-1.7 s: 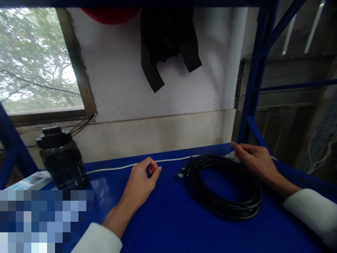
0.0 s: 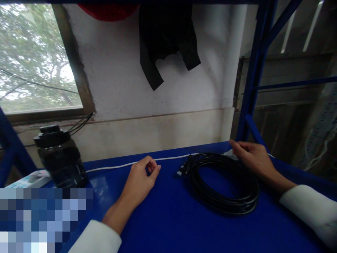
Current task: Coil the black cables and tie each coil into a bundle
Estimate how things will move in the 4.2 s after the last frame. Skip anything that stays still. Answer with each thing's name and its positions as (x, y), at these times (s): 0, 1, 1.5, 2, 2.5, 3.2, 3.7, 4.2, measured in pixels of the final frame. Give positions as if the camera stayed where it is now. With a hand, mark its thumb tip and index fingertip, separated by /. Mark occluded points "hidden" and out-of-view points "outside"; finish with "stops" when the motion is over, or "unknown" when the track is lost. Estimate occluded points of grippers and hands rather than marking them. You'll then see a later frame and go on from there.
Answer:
left hand: (160, 165)/(158, 170) (160, 166)/(158, 170) (160, 166)/(158, 170) (158, 164)/(157, 168) (153, 164)/(157, 166) (150, 165)/(157, 168) stops

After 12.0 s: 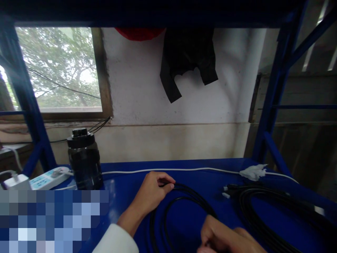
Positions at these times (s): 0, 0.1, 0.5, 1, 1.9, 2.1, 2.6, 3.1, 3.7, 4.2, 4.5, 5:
coiled black cable: (183, 221) (184, 222) (185, 218) (190, 221) (190, 225) (189, 223) (192, 224) (186, 224) (188, 225) (185, 224) stops
left hand: (176, 184)/(178, 183) (176, 185)/(179, 184) (176, 190)/(180, 180) (179, 188)/(180, 184) (180, 190)/(179, 187) (183, 192)/(181, 184) (180, 193)/(180, 181) (175, 186)/(175, 187) (178, 187)/(182, 191) (169, 181)/(171, 180) (182, 194)/(176, 184) (178, 191)/(176, 191)

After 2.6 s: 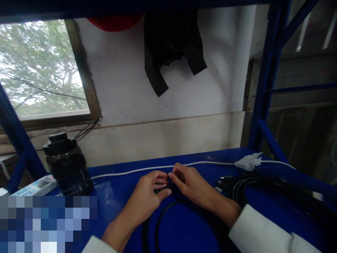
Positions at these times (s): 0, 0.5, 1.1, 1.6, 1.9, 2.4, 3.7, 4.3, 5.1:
coiled black cable: (182, 225) (176, 225) (178, 226) (175, 225) (175, 226) (174, 225) (169, 226) (167, 226) (171, 226)
left hand: (171, 192)/(171, 179) (166, 185)/(167, 186) (168, 186)/(173, 190) (160, 181)/(163, 178) (173, 193)/(167, 183) (169, 190)/(167, 190) (166, 190)/(171, 187) (168, 187)/(168, 190) (170, 180)/(168, 174)
right hand: (170, 174)/(173, 180) (167, 175)/(172, 182) (167, 177)/(169, 182) (171, 174)/(174, 177) (171, 175)/(174, 177) (171, 175)/(174, 178) (171, 176)/(175, 179) (173, 175)/(177, 178) (167, 172)/(160, 175)

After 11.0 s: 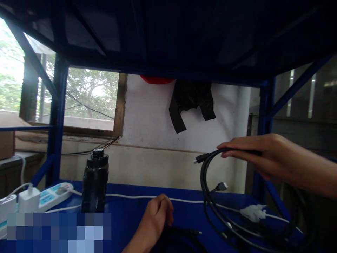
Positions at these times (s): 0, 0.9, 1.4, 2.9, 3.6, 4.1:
coiled black cable: (179, 240) (179, 240) outside outside stops
coiled black cable: hidden (181, 241) outside outside stops
left hand: (169, 195)/(173, 212) (177, 212)/(176, 209) (173, 213)/(174, 209) (176, 220)/(178, 218) (176, 220)/(177, 221) (176, 213)/(177, 219)

